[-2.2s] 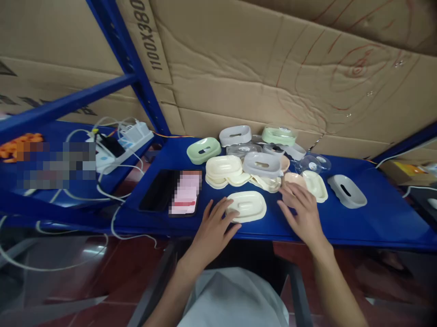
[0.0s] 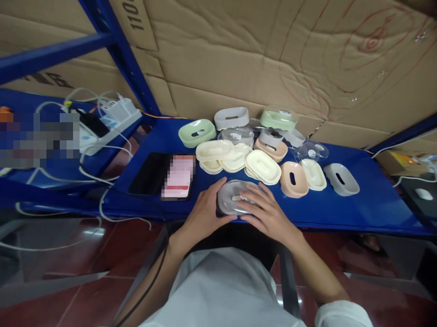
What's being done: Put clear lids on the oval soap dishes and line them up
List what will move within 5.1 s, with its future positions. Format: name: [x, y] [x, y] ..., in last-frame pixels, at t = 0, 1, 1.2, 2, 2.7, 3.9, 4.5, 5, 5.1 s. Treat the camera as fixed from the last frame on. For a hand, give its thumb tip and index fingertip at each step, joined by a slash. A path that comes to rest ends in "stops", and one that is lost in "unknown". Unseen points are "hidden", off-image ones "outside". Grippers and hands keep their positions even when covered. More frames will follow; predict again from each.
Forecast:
gray oval soap dish: [237, 198] [330, 163] [371, 162] [354, 167] stops
clear oval lid: [237, 195] [332, 159] [372, 160] [355, 165] stops
peach oval soap dish: [294, 179] [294, 179] [294, 179] [300, 182] [231, 196] [241, 198] [236, 199] [241, 199] [251, 205]
cream oval tray: [264, 166] [264, 166] [264, 166] [264, 166] [257, 166] [245, 215] hidden hidden hidden
clear oval lid: [236, 135] [236, 135] [236, 135] [236, 135] [236, 135] [235, 135] [238, 195] [242, 196] [252, 202]
left hand: [233, 215]/[226, 179] [229, 197]/[228, 171] [228, 175]/[231, 158] [260, 207]/[274, 189] [225, 211]/[229, 205] [233, 213]/[238, 208] [233, 212]/[231, 185] [234, 215]/[235, 192] [234, 214]/[236, 189]
right hand: [242, 218]/[232, 206] [320, 177]/[348, 157] [361, 160]/[381, 161] [300, 202]/[297, 192] [265, 189]/[261, 180] [240, 161]/[241, 140] [249, 220]/[247, 197] [252, 219]/[247, 202] [262, 224]/[258, 207]

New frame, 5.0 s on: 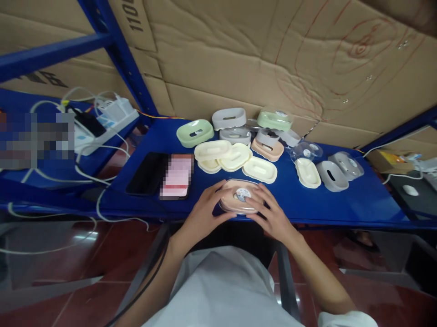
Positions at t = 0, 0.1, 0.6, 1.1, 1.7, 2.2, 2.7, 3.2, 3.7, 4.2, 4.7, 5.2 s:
peach oval soap dish: [240, 197] [250, 202] [380, 203] [371, 195] stops
clear oval lid: [241, 194] [251, 200] [381, 201] [373, 193] stops
gray oval soap dish: [332, 175] [332, 175] [332, 175] [334, 175] [253, 199] [263, 199] [264, 194] [239, 195] [244, 199] [243, 200] [249, 200] [294, 175]
cream oval tray: [308, 172] [308, 172] [308, 172] [308, 172] [308, 172] [280, 217] [262, 210] [238, 210] hidden hidden hidden hidden
clear oval lid: hidden hidden [314, 153] [314, 153] [314, 153] [314, 153] [314, 153] [305, 160] [284, 193] [243, 196] [250, 197] [294, 173]
left hand: [233, 213]/[234, 191] [233, 212]/[235, 187] [239, 193]/[242, 183] [261, 190]/[264, 178] [239, 212]/[244, 204] [246, 214]/[253, 205] [249, 207]/[256, 199] [230, 212]/[231, 204] [234, 212]/[236, 188] [234, 213]/[239, 185] [235, 210]/[239, 184] [230, 195]/[235, 182]
right hand: [251, 217]/[246, 200] [261, 221]/[256, 205] [363, 208]/[392, 209] [329, 187]/[333, 183] [301, 187]/[308, 176] [285, 234]/[281, 226] [269, 219]/[269, 199] [294, 173]/[306, 159] [286, 207]/[293, 193] [252, 223]/[247, 213] [253, 220]/[248, 206] [303, 170]/[303, 158]

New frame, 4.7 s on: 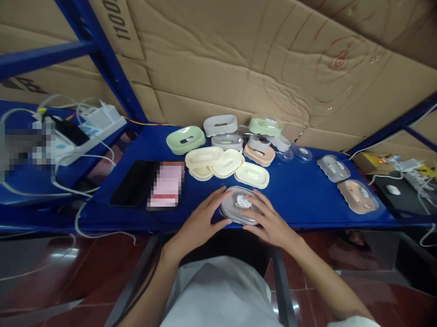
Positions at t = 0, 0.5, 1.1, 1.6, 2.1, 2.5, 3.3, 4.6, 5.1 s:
gray oval soap dish: [241, 206] [283, 179] stops
clear oval lid: [242, 203] [283, 177] stops
gray oval soap dish: [280, 143] [280, 143] [282, 137] [312, 167] [313, 180] [277, 190] [230, 198] [223, 202] [229, 202]
cream oval tray: [252, 174] [252, 174] [252, 174] [252, 174] [251, 179] [227, 197] [230, 214] hidden hidden
clear oval lid: hidden hidden hidden hidden hidden hidden hidden [273, 138] [266, 180]
left hand: [228, 217]/[232, 191] [223, 202]/[227, 189] [222, 203]/[227, 192] [246, 211]/[253, 197] [253, 201]/[259, 192] [228, 214]/[233, 196] [221, 217]/[222, 198] [215, 220]/[216, 205] [220, 218]/[215, 185]
right hand: [246, 226]/[241, 212] [294, 174]/[293, 162] [290, 141]/[289, 138] [322, 182]/[323, 175] [310, 195]/[313, 186] [290, 213]/[286, 203] [244, 214]/[233, 206] [267, 140]/[280, 130] [266, 187]/[269, 172]

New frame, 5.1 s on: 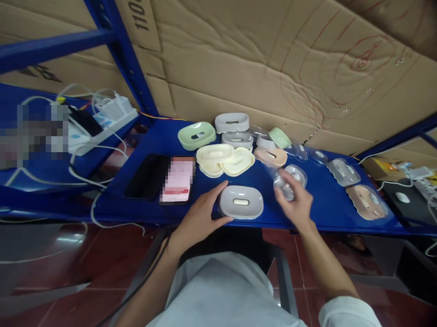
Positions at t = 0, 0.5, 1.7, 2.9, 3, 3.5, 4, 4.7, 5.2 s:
gray oval soap dish: [241, 202] [244, 201] [254, 210] [329, 188] stops
clear oval lid: [279, 182] [244, 194] [254, 206] [330, 186] stops
cream oval tray: [239, 162] [239, 162] [239, 162] [237, 199] [236, 200] [236, 199] hidden hidden hidden
gray oval soap dish: [237, 139] [237, 139] [237, 139] [237, 139] [237, 139] [245, 152] [242, 202] [242, 204] [243, 200]
left hand: [229, 217]/[227, 184] [230, 216]/[230, 190] [234, 216]/[236, 191] [229, 214]/[230, 205] [227, 215]/[229, 207] [225, 214]/[227, 196] [230, 219]/[234, 194] [230, 220]/[235, 204] [232, 217]/[235, 199]
right hand: [277, 189]/[281, 174] [260, 212]/[253, 202] [255, 229]/[252, 210] [240, 173]/[232, 164] [241, 159]/[234, 150] [252, 157]/[252, 154] [251, 221]/[241, 214] [259, 145]/[259, 128] [271, 132]/[263, 128]

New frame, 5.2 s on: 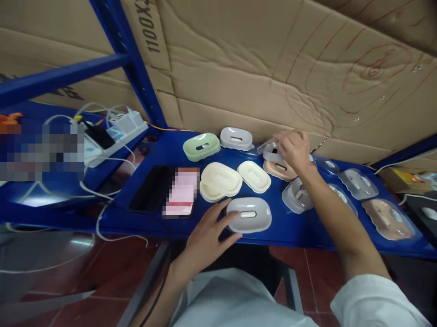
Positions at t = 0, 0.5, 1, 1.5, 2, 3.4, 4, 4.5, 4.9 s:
gray oval soap dish: [249, 214] [251, 223] [253, 224] [272, 231] [338, 217] [345, 223] stops
clear oval lid: [270, 147] [252, 219] [254, 221] [274, 229] [341, 214] [346, 220] stops
cream oval tray: [222, 178] [222, 178] [222, 178] [222, 178] [223, 178] [235, 216] [238, 223] hidden hidden
cream oval tray: [210, 194] [210, 194] [210, 194] [210, 194] [210, 194] [245, 193] stops
green oval soap dish: [290, 150] [290, 150] [290, 150] [290, 150] [290, 150] [290, 150] [275, 176] [245, 226] [242, 225]
left hand: [236, 232]/[240, 213] [238, 237]/[236, 202] [239, 235]/[238, 204] [234, 236]/[236, 207] [224, 210]/[228, 202] [226, 234]/[234, 234] [224, 239]/[233, 227] [229, 242]/[239, 223] [229, 246]/[233, 217]
right hand: [278, 141]/[269, 138] [254, 246]/[244, 229] [254, 241]/[248, 216] [272, 249]/[281, 225] [331, 223]/[351, 211] [258, 206]/[252, 194] [285, 201]/[278, 187] [273, 236]/[258, 239] [248, 250]/[238, 231]

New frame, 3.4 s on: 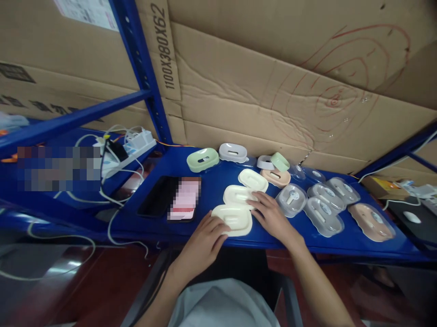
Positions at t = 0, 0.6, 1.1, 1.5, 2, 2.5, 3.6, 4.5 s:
gray oval soap dish: [324, 217] [324, 217] [324, 217] [324, 217] [324, 217] [324, 217] [324, 217] [316, 211]
clear oval lid: [324, 214] [324, 214] [324, 214] [324, 214] [324, 214] [324, 214] [324, 214] [316, 208]
green oval soap dish: [280, 163] [265, 182] [241, 228] [238, 227] [238, 226] [239, 226] [239, 222] [260, 237]
clear oval lid: [298, 172] [298, 172] [298, 172] [298, 172] [298, 172] hidden [239, 219] [260, 234]
left hand: [224, 235]/[232, 235] [222, 240]/[230, 229] [227, 243]/[235, 224] [227, 247]/[231, 220] [228, 244]/[233, 221] [229, 241]/[233, 221] [231, 240]/[224, 201] [245, 254]/[252, 221]
right hand: [253, 211]/[247, 200] [274, 203]/[268, 192] [266, 236]/[252, 239] [244, 250]/[235, 233] [246, 239]/[239, 217] unknown

